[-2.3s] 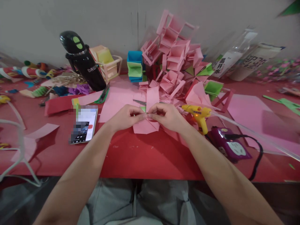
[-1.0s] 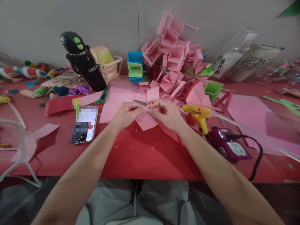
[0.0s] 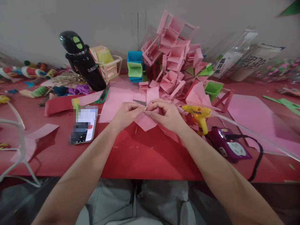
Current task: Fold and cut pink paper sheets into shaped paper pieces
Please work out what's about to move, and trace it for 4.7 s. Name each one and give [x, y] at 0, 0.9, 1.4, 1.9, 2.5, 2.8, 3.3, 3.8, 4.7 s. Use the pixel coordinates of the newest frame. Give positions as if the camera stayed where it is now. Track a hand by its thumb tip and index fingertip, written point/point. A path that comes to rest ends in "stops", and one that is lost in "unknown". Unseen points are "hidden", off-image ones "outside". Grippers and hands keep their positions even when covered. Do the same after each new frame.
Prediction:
creased pink origami paper: [146, 119] [147, 120] [148, 119] [146, 120] [146, 115] [147, 113] [147, 113] [147, 113] [145, 109]
left hand: [143, 110]/[145, 114] [144, 111]/[142, 118] [150, 112]/[149, 115] [145, 112]/[145, 117] [142, 108]/[142, 113] [141, 107]/[140, 112] [141, 107]/[141, 112] [142, 107]/[142, 112] [140, 103]/[139, 109]
right hand: [146, 113]/[147, 113] [146, 110]/[149, 113] [147, 109]/[151, 109] [147, 118]/[160, 121] [149, 112]/[154, 109] [153, 106]/[155, 101] [155, 102]/[156, 101] [152, 104]/[157, 110] [153, 103]/[156, 111]

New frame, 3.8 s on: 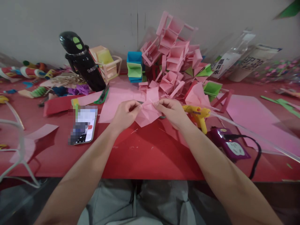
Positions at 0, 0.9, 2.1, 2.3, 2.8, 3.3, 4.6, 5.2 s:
creased pink origami paper: [147, 113] [145, 109] [144, 110] [144, 108] [144, 109] [145, 114] [141, 110] [145, 114]
left hand: [142, 107]/[141, 112] [140, 103]/[138, 109] [141, 102]/[138, 100] [138, 96]/[138, 99] [145, 106]/[140, 100] [145, 107]/[144, 103] [142, 105]/[141, 106] [147, 110]/[143, 112]
right hand: [152, 104]/[156, 110] [152, 103]/[156, 111] [151, 103]/[159, 113] [152, 102]/[157, 112] [148, 104]/[156, 113] [147, 106]/[158, 114] [146, 104]/[150, 111] [147, 105]/[149, 110]

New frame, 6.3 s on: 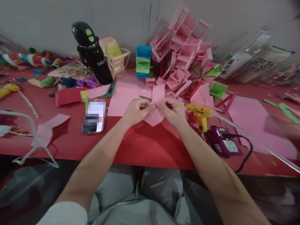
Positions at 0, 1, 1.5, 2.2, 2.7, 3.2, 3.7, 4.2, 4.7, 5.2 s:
creased pink origami paper: [154, 114] [151, 108] [152, 109] [154, 98] [156, 110] [154, 107] [154, 107] [154, 108] [157, 102] [154, 101]
left hand: [158, 106]/[151, 112] [153, 103]/[148, 107] [151, 102]/[147, 109] [150, 101]/[145, 103] [154, 110]/[151, 98] [153, 109]/[150, 99] [151, 109]/[150, 106] [152, 110]/[148, 104] [159, 111]/[154, 101] [146, 104]/[151, 99]
right hand: [157, 102]/[156, 107] [157, 103]/[161, 111] [161, 100]/[163, 109] [161, 101]/[161, 104] [160, 104]/[160, 95] [158, 104]/[160, 99] [159, 102]/[164, 105] [156, 106]/[160, 99] [162, 103]/[167, 97] [165, 102]/[167, 108]

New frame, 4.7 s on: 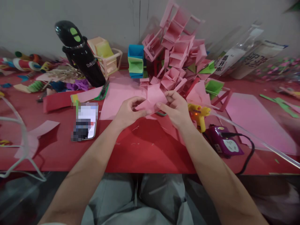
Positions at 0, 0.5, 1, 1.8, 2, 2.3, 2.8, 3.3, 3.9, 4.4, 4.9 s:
left hand: [153, 113]/[148, 102] [140, 105]/[145, 100] [145, 106]/[147, 99] [146, 108]/[145, 101] [146, 107]/[146, 99] [145, 104]/[145, 99] [145, 102]/[145, 101] [143, 101]/[142, 102] [147, 103]/[145, 103] [146, 105]/[146, 104] [145, 105]/[145, 106]
right hand: [156, 104]/[162, 97] [159, 102]/[161, 109] [156, 103]/[158, 106] [151, 108]/[147, 106] [151, 109]/[146, 107] [151, 108]/[146, 107] [152, 109]/[146, 108] [150, 106]/[151, 106] [149, 108]/[147, 107] [151, 109]/[147, 107] [151, 110]/[148, 110]

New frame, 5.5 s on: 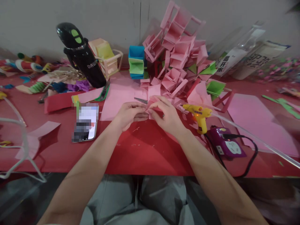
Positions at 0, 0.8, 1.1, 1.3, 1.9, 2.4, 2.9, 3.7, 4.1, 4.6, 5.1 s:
right hand: [150, 111]/[149, 111] [150, 111]/[152, 110] [150, 110]/[155, 109] [151, 112]/[156, 111] [154, 105]/[158, 91] [160, 99]/[162, 96] [153, 104]/[153, 102] [157, 100]/[156, 105] [156, 102]/[159, 109] stops

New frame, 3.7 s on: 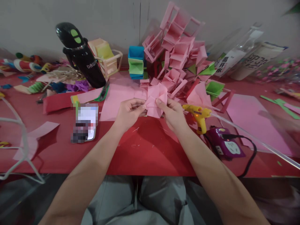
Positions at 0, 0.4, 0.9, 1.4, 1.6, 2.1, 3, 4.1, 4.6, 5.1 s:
creased pink origami paper: [155, 101] [155, 103] [154, 103] [155, 101] [157, 100] [155, 102] [152, 100] [154, 100] [149, 98] [150, 98]
left hand: [148, 106]/[146, 104] [151, 108]/[148, 106] [152, 108]/[148, 107] [148, 109]/[147, 104] [144, 105]/[146, 102] [151, 108]/[147, 105] [145, 105]/[143, 102] [147, 105]/[145, 102] [141, 102]/[138, 99] [143, 102]/[140, 99]
right hand: [157, 100]/[156, 105] [155, 102]/[159, 110] [155, 102]/[160, 111] [157, 101]/[159, 109] [159, 100]/[160, 107] [156, 101]/[160, 110] [155, 103]/[158, 110] [152, 105]/[151, 107] [158, 103]/[158, 108] [154, 104]/[156, 111]

